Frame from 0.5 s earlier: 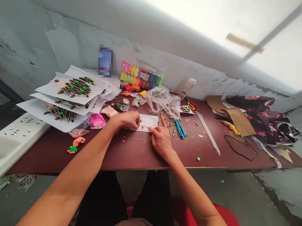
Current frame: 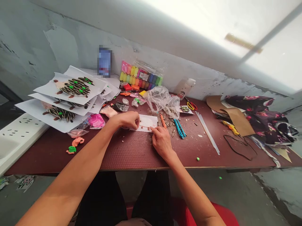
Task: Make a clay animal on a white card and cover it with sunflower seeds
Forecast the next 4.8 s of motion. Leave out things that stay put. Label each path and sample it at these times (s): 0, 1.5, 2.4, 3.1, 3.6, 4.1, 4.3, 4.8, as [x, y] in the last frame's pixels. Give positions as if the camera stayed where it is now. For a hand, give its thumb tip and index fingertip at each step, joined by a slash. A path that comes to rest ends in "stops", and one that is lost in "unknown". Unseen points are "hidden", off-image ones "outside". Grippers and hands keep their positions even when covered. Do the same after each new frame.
right hand: [154, 134]/[148, 128] [154, 134]/[147, 128] [154, 136]/[147, 130] [155, 134]/[147, 128] [153, 135]/[147, 130] [146, 133]/[141, 128] stops

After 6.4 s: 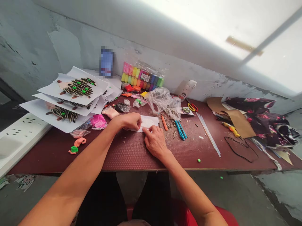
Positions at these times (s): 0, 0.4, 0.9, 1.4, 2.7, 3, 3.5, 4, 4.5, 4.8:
small clear bag of brown clay: hidden hidden hidden hidden [136, 112] [131, 108] [138, 105] [143, 112] [145, 110] [146, 110]
left hand: [136, 131]/[137, 130] [136, 131]/[137, 130] [136, 130]/[137, 131] [136, 131]/[137, 130] [145, 119]/[142, 119] [136, 98]/[137, 97] [141, 102]/[138, 100] [150, 108]/[145, 108] [149, 102]/[144, 107] [149, 109]/[144, 110]
right hand: [147, 135]/[142, 129] [147, 136]/[142, 130] [147, 135]/[143, 129] [145, 135]/[143, 129] [161, 125]/[158, 126] [159, 110]/[159, 119] [151, 110]/[147, 114] [153, 109]/[150, 115] [155, 108]/[152, 114] [157, 107]/[153, 110]

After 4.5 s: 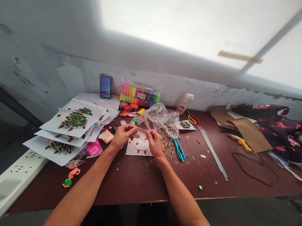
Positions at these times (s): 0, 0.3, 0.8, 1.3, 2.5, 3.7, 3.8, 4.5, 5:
small clear bag of brown clay: [137, 134] [139, 133] [134, 136] [121, 127] [121, 127] hidden hidden hidden hidden
small clear bag of black clay: [114, 129] [114, 129] [114, 129] hidden hidden [122, 121] [123, 120] [136, 123] [135, 128]
left hand: [139, 127]/[137, 129] [139, 134]/[137, 132] [138, 135]/[133, 138] [124, 126]/[123, 126] [115, 127]/[117, 124] [124, 121]/[121, 119] [124, 122]/[122, 118] [137, 124]/[134, 121] [135, 124]/[134, 124]
right hand: [147, 131]/[145, 136] [149, 130]/[146, 132] [146, 132]/[146, 137] [149, 129]/[145, 132] [148, 131]/[144, 135] [140, 129]/[136, 126] [136, 127]/[135, 122] [145, 121]/[143, 125] [141, 126]/[142, 129]

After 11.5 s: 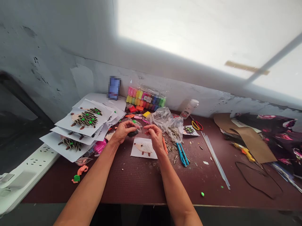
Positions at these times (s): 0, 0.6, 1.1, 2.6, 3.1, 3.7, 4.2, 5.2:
small clear bag of black clay: [134, 132] [130, 127] hidden [120, 131] stops
tiny roll of black clay: [146, 129] [144, 129] [147, 126] [155, 126] hidden hidden hidden [157, 137]
left hand: [139, 127]/[135, 126] [137, 125]/[134, 123] [132, 128]/[131, 125] [145, 127]/[145, 130] [144, 126]/[151, 136] [142, 124]/[151, 136] [148, 131]/[149, 134] [144, 129]/[145, 129]
right hand: [148, 129]/[145, 128] [143, 128]/[145, 132] [147, 127]/[147, 129] [157, 128]/[153, 127] [144, 133]/[147, 128] [146, 133]/[149, 127] [146, 134]/[149, 127] [157, 137]/[156, 138]

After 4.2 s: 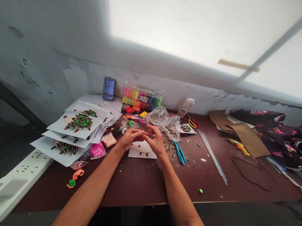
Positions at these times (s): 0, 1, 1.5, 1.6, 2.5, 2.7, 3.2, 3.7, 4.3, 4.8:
tiny roll of black clay: hidden [155, 136] [154, 146] [153, 148] stops
left hand: [145, 131]/[146, 133] [141, 129]/[142, 129] [139, 134]/[141, 135] [138, 134]/[140, 134] [137, 134]/[140, 135] [137, 135]/[140, 136] [136, 138]/[142, 136] [143, 154]/[149, 142] stops
right hand: [143, 134]/[146, 126] [155, 137]/[153, 138] [156, 148]/[153, 147] [155, 149]/[153, 149] [154, 151]/[153, 150] [155, 151]/[153, 149] [156, 149]/[153, 149] [156, 152]/[155, 153] [160, 150]/[156, 149] [155, 150]/[153, 151]

